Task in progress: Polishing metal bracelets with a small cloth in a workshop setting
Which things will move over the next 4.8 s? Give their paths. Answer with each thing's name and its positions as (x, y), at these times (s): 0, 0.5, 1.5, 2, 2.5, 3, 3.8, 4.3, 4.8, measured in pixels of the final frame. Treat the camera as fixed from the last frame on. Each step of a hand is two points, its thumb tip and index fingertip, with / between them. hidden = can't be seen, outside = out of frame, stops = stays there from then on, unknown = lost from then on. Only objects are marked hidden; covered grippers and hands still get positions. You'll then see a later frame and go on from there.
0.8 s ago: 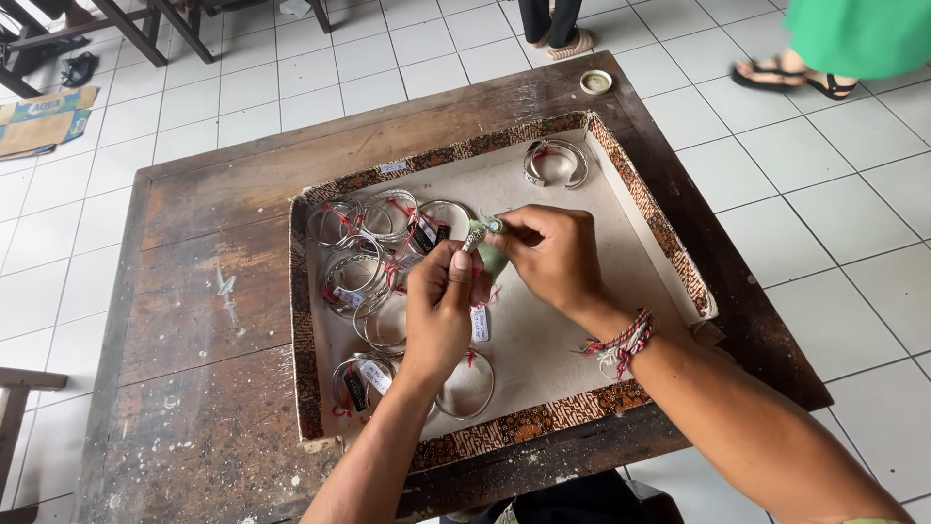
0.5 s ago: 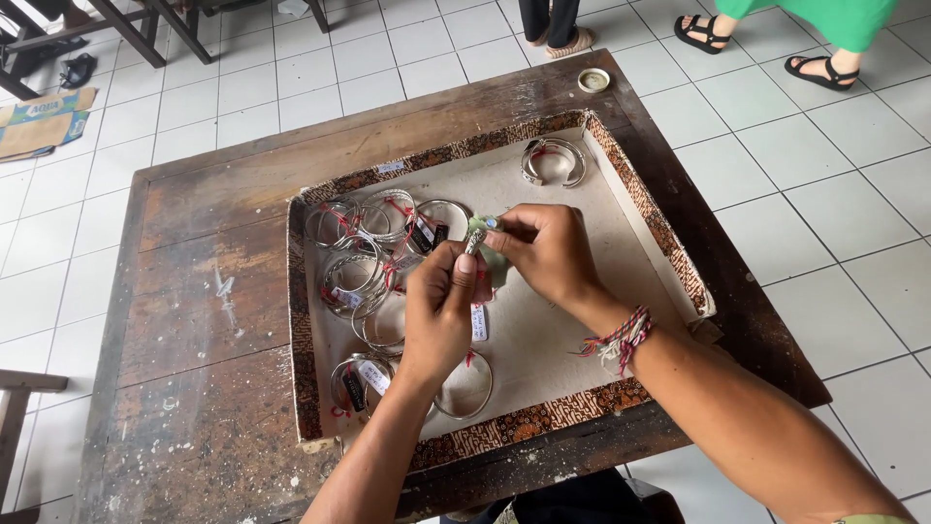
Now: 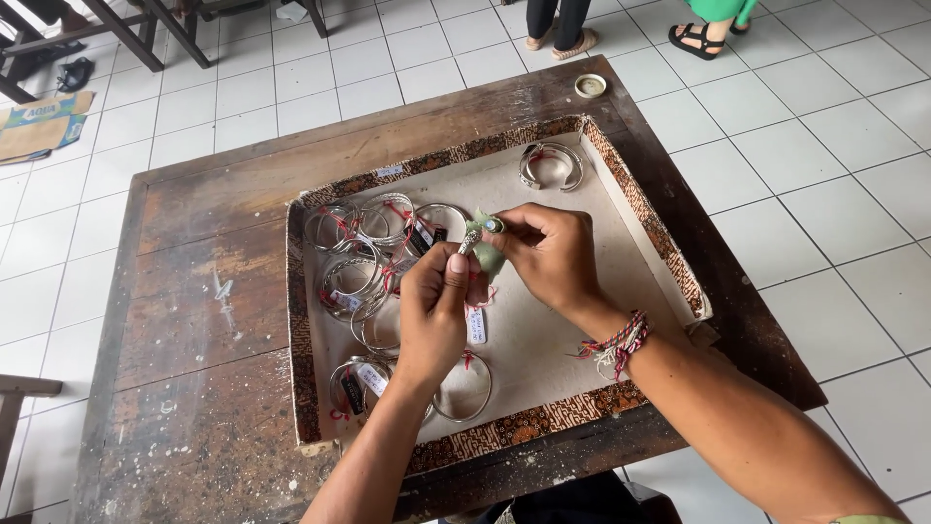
small green polishing cloth: (486, 247) (487, 252) (488, 243) (487, 253) (491, 244) (492, 242) (491, 232) stops
right hand: (491, 231)/(490, 223) (477, 241)/(479, 240) (476, 236)/(477, 242) (485, 235)/(487, 236) (487, 231)/(489, 227) (485, 229)/(493, 232) (488, 224)/(493, 221) stops

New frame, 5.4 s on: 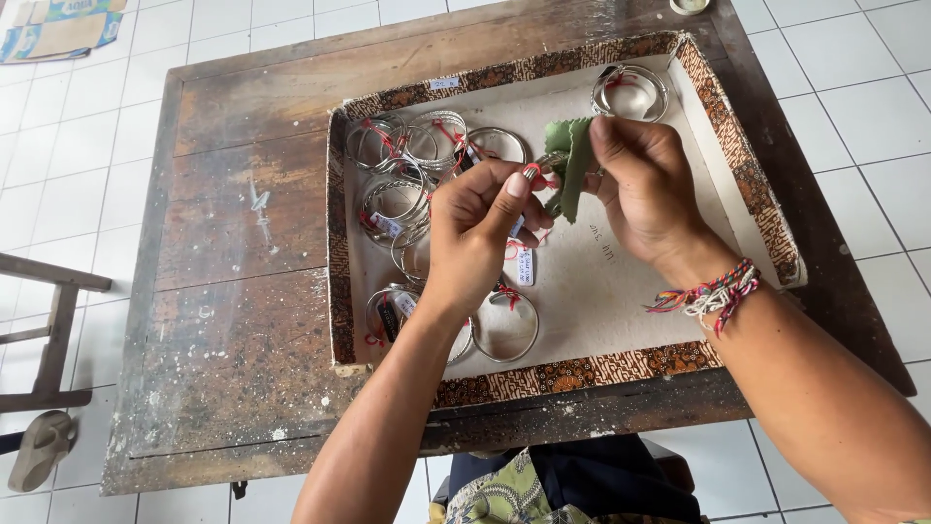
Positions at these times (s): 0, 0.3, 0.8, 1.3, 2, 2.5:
silver bracelet bunch with red string and tag: (540, 178) (525, 182) (545, 175) (546, 203) (541, 187) (548, 169)
small green polishing cloth: (570, 163) (557, 198) (583, 180) (573, 232) (572, 196) (561, 184)
left hand: (526, 176)/(543, 185) (505, 168)/(521, 186) (523, 171)/(548, 186) (526, 188)/(535, 213) (514, 175)/(531, 205) (536, 183)/(551, 205)
right hand: (592, 117)/(563, 136) (553, 161)/(537, 182) (572, 141)/(556, 161) (561, 203)/(560, 224) (592, 191)/(574, 168) (548, 160)/(549, 173)

